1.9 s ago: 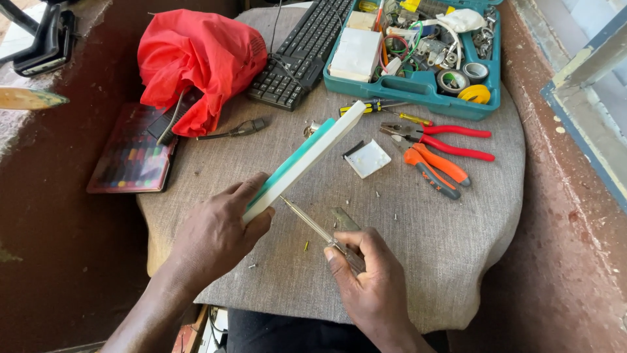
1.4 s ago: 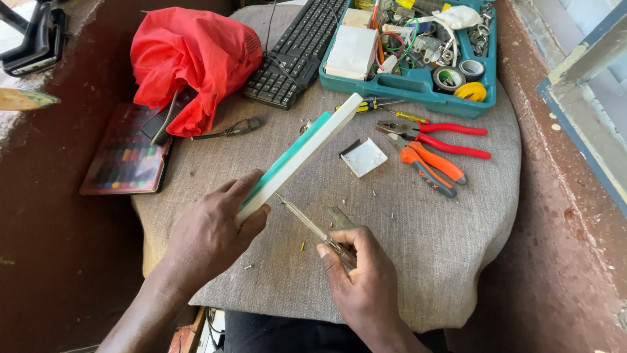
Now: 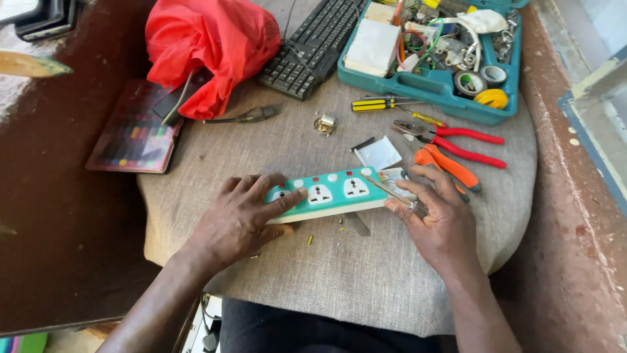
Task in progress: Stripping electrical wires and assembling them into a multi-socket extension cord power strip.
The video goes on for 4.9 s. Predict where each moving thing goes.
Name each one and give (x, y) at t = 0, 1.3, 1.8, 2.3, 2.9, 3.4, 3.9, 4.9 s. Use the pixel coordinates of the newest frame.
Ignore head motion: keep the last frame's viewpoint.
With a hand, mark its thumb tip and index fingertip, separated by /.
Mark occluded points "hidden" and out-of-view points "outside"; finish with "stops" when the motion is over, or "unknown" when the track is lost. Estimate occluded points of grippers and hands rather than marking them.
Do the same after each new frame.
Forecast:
clear-handled tester screwdriver: (394, 194) (393, 203) (394, 204) (396, 204) (428, 185) (427, 201) stops
teal power strip cover: (324, 191) (299, 166) (284, 159) stops
white power strip base with wiring: (338, 207) (319, 202) (319, 200) (319, 199) (315, 201) (299, 205) (299, 204) (306, 205)
left hand: (291, 233)/(305, 193) (267, 185)/(280, 169) (268, 150)/(271, 157) (240, 179)/(240, 154) (245, 238)/(230, 184) (227, 238)/(205, 184) (229, 236)/(210, 182) (233, 236)/(209, 179)
right hand: (389, 207)/(397, 185) (388, 213)/(392, 202) (390, 212)/(393, 201) (390, 213)/(393, 199) (417, 192)/(417, 183) (411, 199)/(402, 203) (408, 199)/(402, 198) (410, 201)/(407, 193)

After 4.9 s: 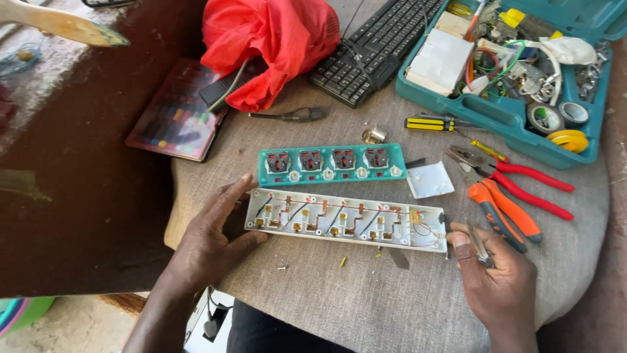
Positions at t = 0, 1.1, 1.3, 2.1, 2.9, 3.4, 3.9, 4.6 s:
clear-handled tester screwdriver: (477, 242) (482, 243) (483, 243) (543, 257) (529, 278) (498, 237) (447, 227) (443, 224)
white power strip base with wiring: (345, 221) (346, 219) (345, 219) (370, 238) (390, 278) stops
left hand: (263, 239)/(249, 176) (252, 233)/(257, 178) (253, 231)/(253, 176) (266, 262)/(265, 194) (274, 287)/(290, 242) (274, 230)/(282, 219) (327, 226)/(341, 228) (343, 210)/(356, 215)
right hand: (460, 238)/(456, 227) (460, 235)/(459, 224) (461, 235)/(459, 227) (495, 259)/(497, 249) (509, 291)/(507, 283) (485, 247)/(479, 239) (452, 247)/(444, 242) (444, 237)/(438, 238)

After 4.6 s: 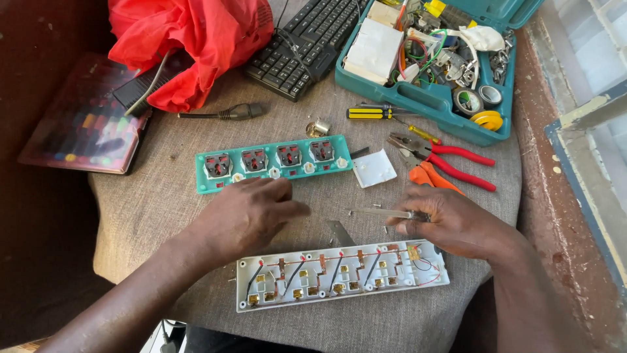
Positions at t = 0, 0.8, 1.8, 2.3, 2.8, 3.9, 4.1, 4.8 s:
clear-handled tester screwdriver: (390, 213) (386, 201) (352, 186) (436, 267) (417, 246) (407, 245) (411, 255) (468, 230)
white power strip base with wiring: (341, 276) (341, 276) (341, 276) (341, 276) (332, 246) (329, 234) (331, 248) (315, 246)
left hand: (292, 211)/(306, 215) (333, 244)/(358, 246) (239, 233)/(238, 225) (260, 276)/(258, 215) (239, 283)/(233, 213) (234, 293)/(232, 291) (243, 236)/(241, 233) (243, 272)/(224, 201)
right hand: (392, 225)/(387, 226) (388, 213)/(380, 198) (356, 201)/(358, 197) (429, 289)/(425, 235) (410, 272)/(409, 220) (399, 267)/(404, 209) (400, 279)/(407, 218) (437, 243)/(424, 219)

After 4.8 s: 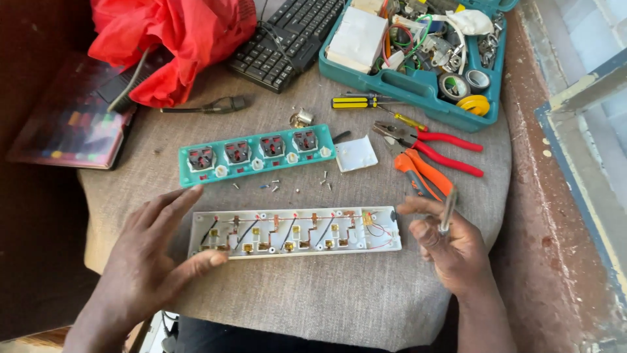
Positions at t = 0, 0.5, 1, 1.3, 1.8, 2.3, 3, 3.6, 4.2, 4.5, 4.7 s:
clear-handled tester screwdriver: (448, 212) (472, 204) (472, 209) (467, 211) stops
left hand: (222, 259)/(202, 189) (215, 271)/(198, 201) (214, 271)/(196, 200) (216, 269)/(196, 199) (214, 266)/(190, 198) (215, 265)/(187, 198) (217, 265)/(192, 197) stops
right hand: (416, 226)/(406, 203) (427, 215)/(414, 204) (426, 218)/(413, 206) (424, 218)/(411, 206) (423, 217)/(411, 206) (421, 218)/(411, 206) stops

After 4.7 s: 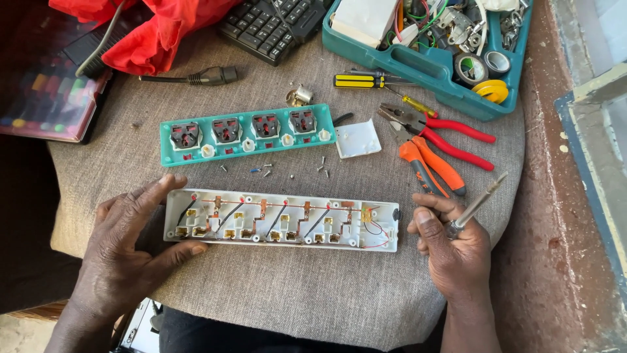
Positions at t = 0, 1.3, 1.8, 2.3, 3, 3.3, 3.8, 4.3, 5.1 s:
clear-handled tester screwdriver: (473, 208) (350, 205) (350, 163) (395, 185) (399, 161) (398, 136) (410, 139) (412, 230) (436, 228)
white power strip base with wiring: (281, 221) (278, 219) (278, 220) (278, 219) (280, 197) (279, 189) (281, 194) (284, 229) (280, 219)
left hand: (203, 253)/(173, 178) (207, 250)/(178, 178) (205, 253)/(176, 178) (205, 255)/(174, 179) (168, 181)/(190, 180) (173, 146)/(180, 203) (174, 155)/(172, 214) (199, 271)/(193, 196) (202, 254)/(187, 176)
right hand: (420, 213)/(415, 198) (364, 212)/(354, 201) (361, 179)/(363, 171) (385, 199)/(377, 186) (389, 203)/(379, 195) (386, 168)/(390, 190) (390, 175)/(391, 187) (392, 248)/(398, 228) (411, 232)/(414, 216)

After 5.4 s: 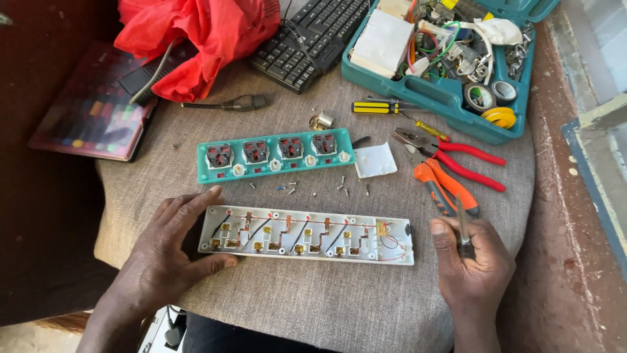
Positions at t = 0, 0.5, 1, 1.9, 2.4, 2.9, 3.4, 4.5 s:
clear-handled tester screwdriver: (463, 227) (441, 219) (445, 213) (472, 190) (487, 190) (465, 180) (468, 180) (475, 193)
left hand: (232, 264)/(218, 190) (234, 263)/(218, 190) (233, 269)/(214, 190) (178, 224)/(189, 188) (176, 228)/(200, 217) (180, 227)/(202, 209) (189, 221)/(203, 214) (195, 218)/(207, 214)
right hand: (438, 224)/(442, 222) (431, 221)/(437, 213) (436, 219)/(441, 213) (456, 214)/(468, 197) (460, 229)/(479, 211) (463, 216)/(474, 205) (457, 224)/(478, 205) (484, 226)/(500, 214)

